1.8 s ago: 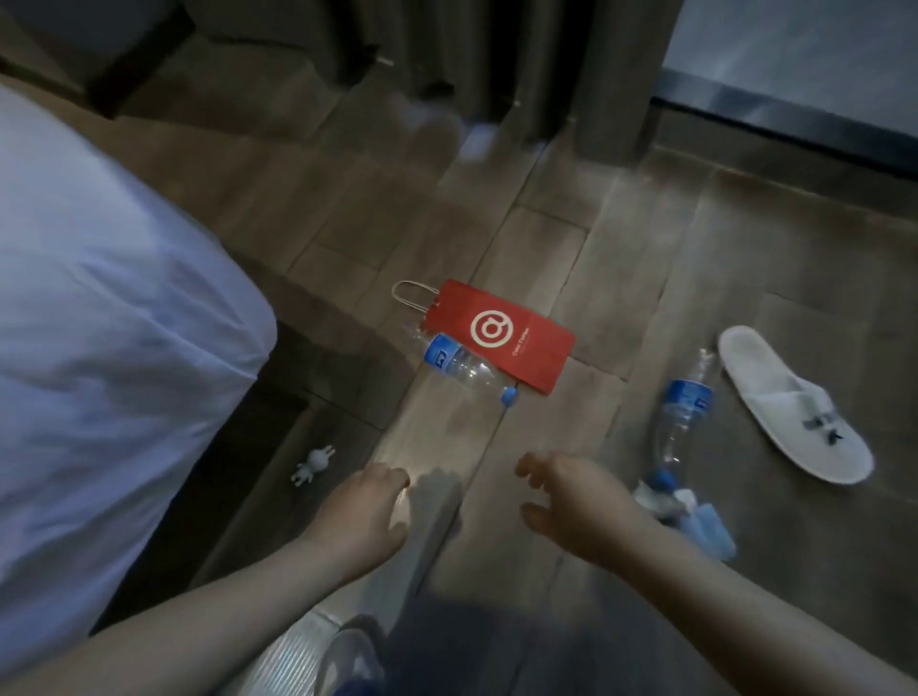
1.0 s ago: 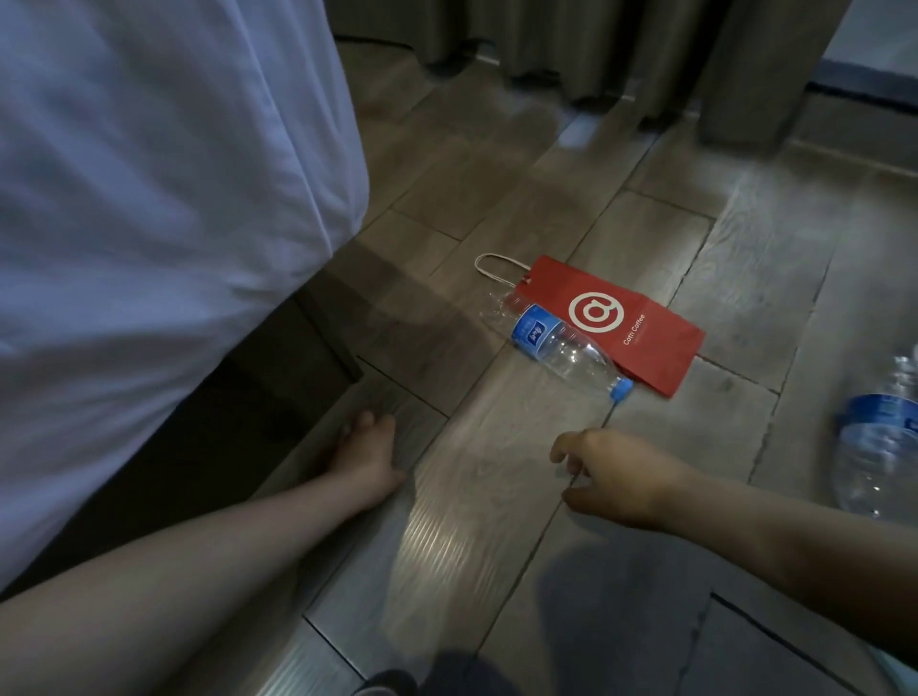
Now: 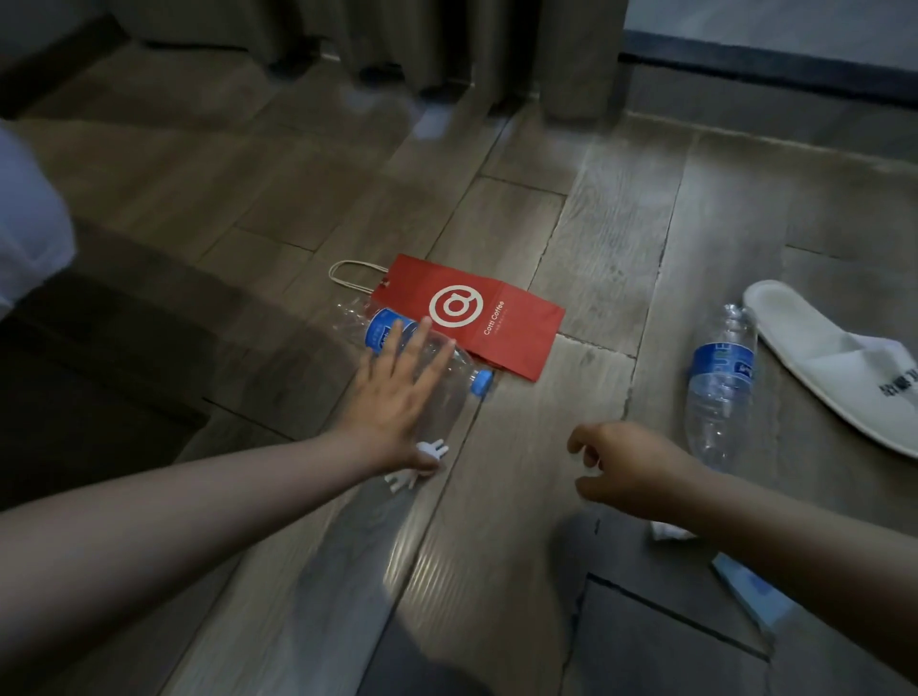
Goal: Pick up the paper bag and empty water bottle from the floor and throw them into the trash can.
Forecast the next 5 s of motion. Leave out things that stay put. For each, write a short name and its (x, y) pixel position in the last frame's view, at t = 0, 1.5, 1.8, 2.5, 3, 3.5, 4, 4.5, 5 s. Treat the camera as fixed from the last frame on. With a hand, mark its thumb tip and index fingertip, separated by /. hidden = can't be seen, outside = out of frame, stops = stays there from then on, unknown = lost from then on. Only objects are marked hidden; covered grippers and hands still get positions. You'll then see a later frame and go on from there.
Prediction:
small white rabbit figurine: (417, 464) (417, 464) (416, 471) (450, 414) (483, 325) (488, 338) (518, 361) (595, 413) (575, 429)
clear water bottle with blue label: (413, 349) (339, 430) (342, 429) (343, 429) (344, 428) (346, 426) (343, 432) (403, 434) (423, 437)
red paper bag: (468, 314) (468, 314) (468, 314) (468, 314) (460, 308) (470, 327) (503, 370) (571, 410) (552, 408)
left hand: (448, 460)/(449, 334) (375, 420)/(344, 388) (376, 419)/(347, 387) (377, 418)/(348, 384) (377, 416)/(348, 384) (378, 415)/(347, 382) (383, 412)/(352, 376) (446, 411)/(421, 353) (465, 413)/(432, 365)
right hand: (571, 477)/(560, 440) (443, 463)/(423, 428) (423, 468)/(413, 437) (443, 425)/(445, 401) (465, 358)/(493, 276) (461, 374)/(496, 286) (482, 393)/(515, 344) (553, 433)/(589, 373) (538, 427)/(577, 381)

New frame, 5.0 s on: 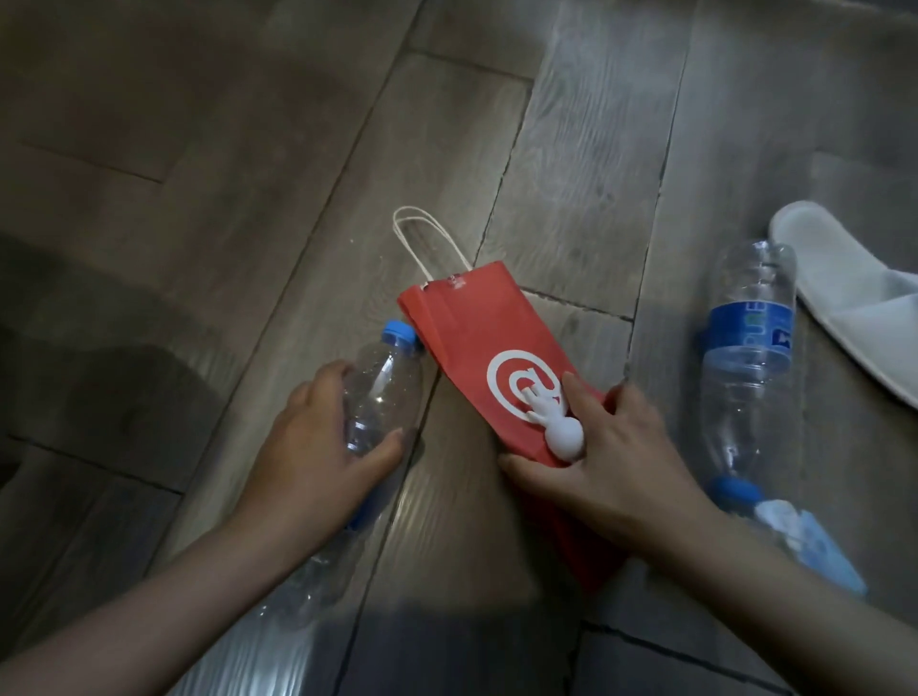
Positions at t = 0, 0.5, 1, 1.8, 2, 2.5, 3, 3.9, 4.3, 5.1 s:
small white rabbit figurine: (556, 426) (771, 660) hidden hidden hidden hidden hidden hidden hidden hidden
clear water bottle with blue label: (349, 466) (346, 668) hidden hidden hidden hidden hidden hidden hidden hidden
red paper bag: (528, 409) (718, 641) hidden hidden hidden hidden hidden hidden hidden hidden
left hand: (405, 432)/(352, 357) (431, 591)/(356, 475) unknown
right hand: (511, 456)/(558, 363) outside/(709, 532) unknown

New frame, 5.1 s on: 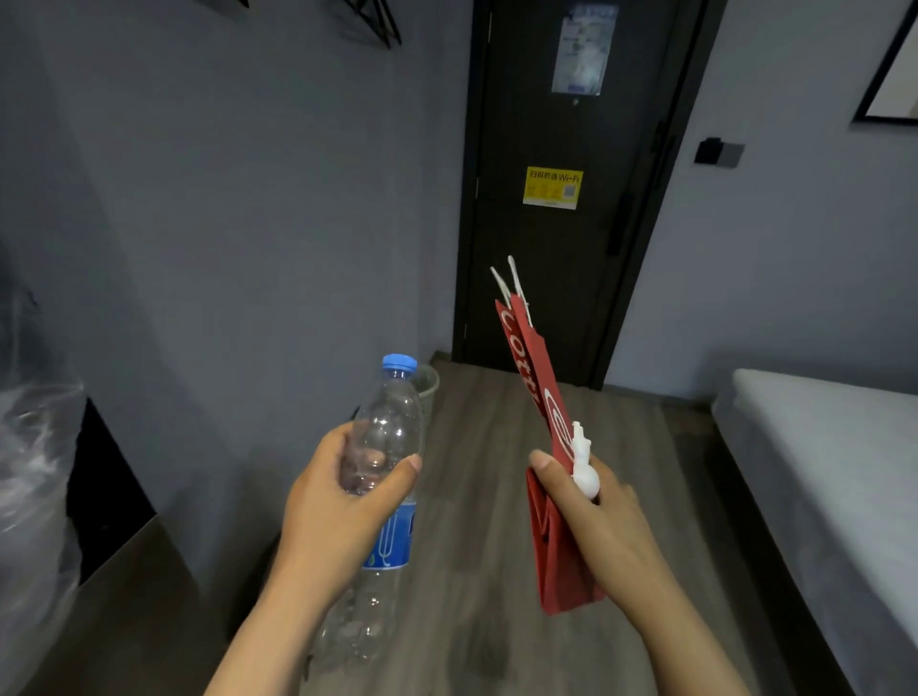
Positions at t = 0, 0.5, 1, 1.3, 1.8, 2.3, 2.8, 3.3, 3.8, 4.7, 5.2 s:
small white rabbit figurine: (584, 468) (513, 331) (467, 297) (442, 282) (429, 289) (420, 322) (404, 376) (393, 396) (392, 396) hidden hidden
clear water bottle with blue label: (376, 508) (390, 348) (377, 302) (364, 285) (365, 289) (379, 315) (373, 376) (368, 400) (369, 389) (403, 365) (413, 348)
red paper bag: (555, 452) (493, 295) (449, 263) (421, 249) (414, 260) (412, 297) (398, 357) (389, 384) (381, 395) (392, 390) (392, 390)
left hand: (414, 460)/(387, 432) (410, 322)/(393, 307) (391, 283)/(378, 272) (377, 270)/(366, 261) (376, 277)/(363, 271) (385, 310)/(374, 306) (378, 373)/(365, 372) (375, 397)/(360, 397) (376, 388)/(366, 385) (411, 368)/(401, 364) (408, 354)/(405, 353)
right hand: (540, 459)/(543, 458) (488, 312)/(492, 325) (445, 279)/(453, 297) (422, 266)/(431, 286) (413, 276)/(420, 294) (407, 316)/(415, 328) (393, 371)/(406, 381) (381, 397)/(403, 407) (386, 407)/(394, 412) (434, 384)/(440, 386) (433, 368)/(440, 369)

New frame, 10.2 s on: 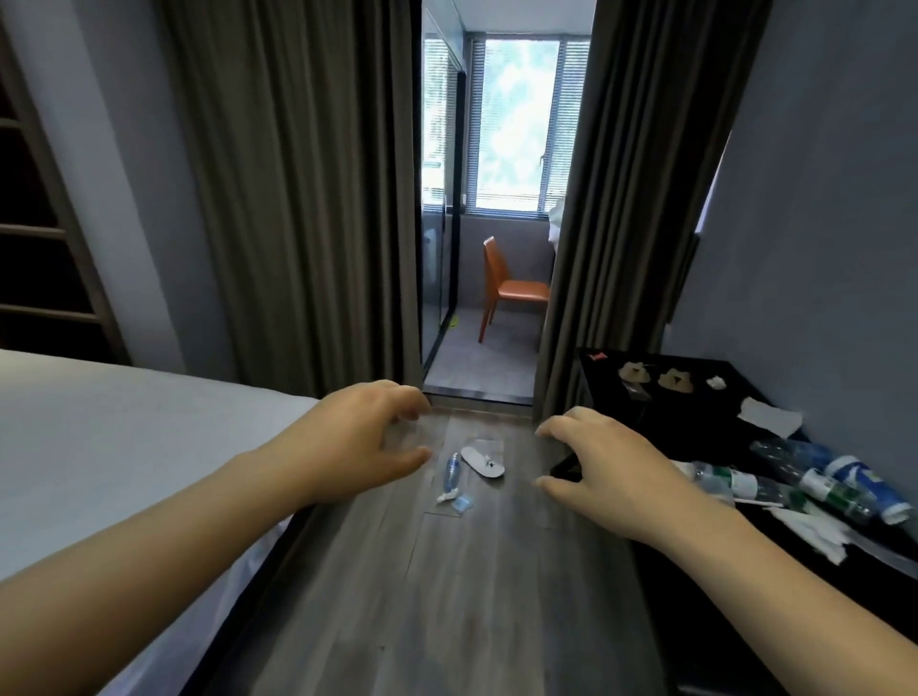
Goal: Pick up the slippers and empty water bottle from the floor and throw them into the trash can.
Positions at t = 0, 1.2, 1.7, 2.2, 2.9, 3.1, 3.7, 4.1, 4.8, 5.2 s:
crumpled white tissue: (448, 497) (448, 497) (448, 497) (448, 497) (448, 497) (448, 497) (449, 497) (459, 503) (463, 511) (484, 470)
light blue plastic wrapper: (462, 504) (462, 504) (462, 504) (462, 504) (462, 504) (462, 504) (462, 504) (461, 500) (462, 508) (479, 474)
left hand: (437, 449)/(438, 407) (432, 340)/(432, 336) (435, 348)/(435, 347) (440, 390)/(440, 391) (438, 469)/(437, 467) (437, 470)/(436, 468) (430, 473)/(429, 470) (439, 473)/(438, 470) (448, 474)/(444, 471) (456, 471)/(447, 466)
right hand: (532, 471)/(530, 425) (475, 357)/(480, 353) (467, 365)/(472, 366) (469, 399)/(472, 399) (457, 477)/(456, 472) (457, 482)/(455, 478) (455, 490)/(454, 488) (460, 500)/(462, 487) (461, 508)/(460, 496) (478, 472)/(485, 470)

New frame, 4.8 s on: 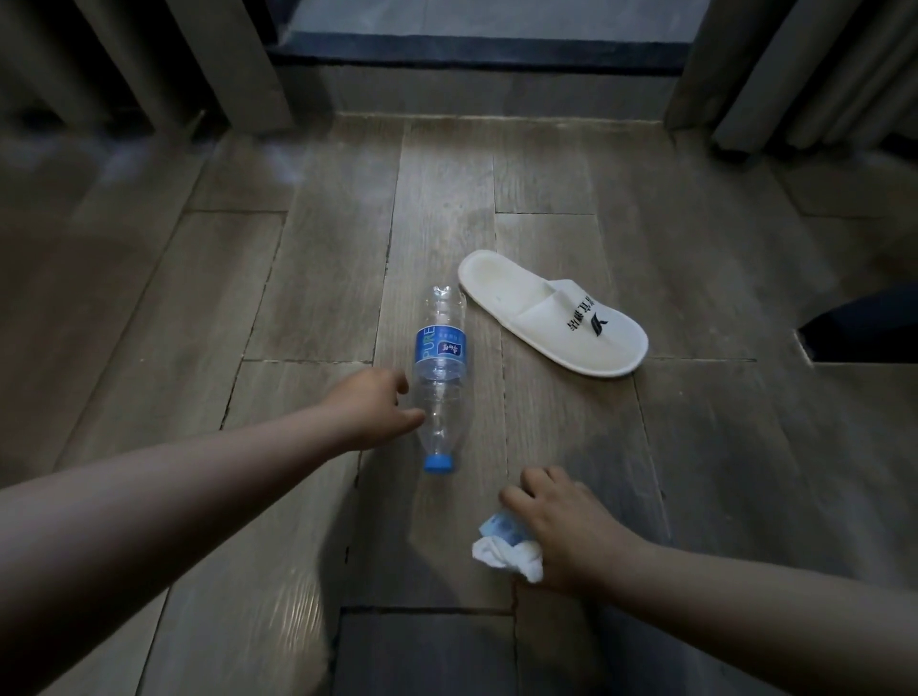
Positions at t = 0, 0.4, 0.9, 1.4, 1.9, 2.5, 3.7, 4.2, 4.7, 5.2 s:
clear water bottle with blue label: (440, 376) (461, 375) (467, 372) (421, 402) hidden hidden hidden hidden hidden hidden
white slipper: (554, 314) (554, 314) (535, 309) (598, 326) hidden hidden hidden hidden hidden hidden
crumpled white tissue: (511, 555) (585, 367) (584, 314) (638, 374) hidden hidden hidden hidden hidden hidden
light blue plastic wrapper: (503, 530) (558, 383) (580, 330) (615, 377) hidden hidden hidden hidden hidden hidden
left hand: (426, 408)/(408, 382) (462, 390)/(417, 358) (490, 393)/(462, 353) (447, 420)/(425, 379) unknown
right hand: (509, 562)/(492, 491) (563, 388)/(587, 367) (550, 361)/(603, 289) (579, 371)/(628, 362) unknown

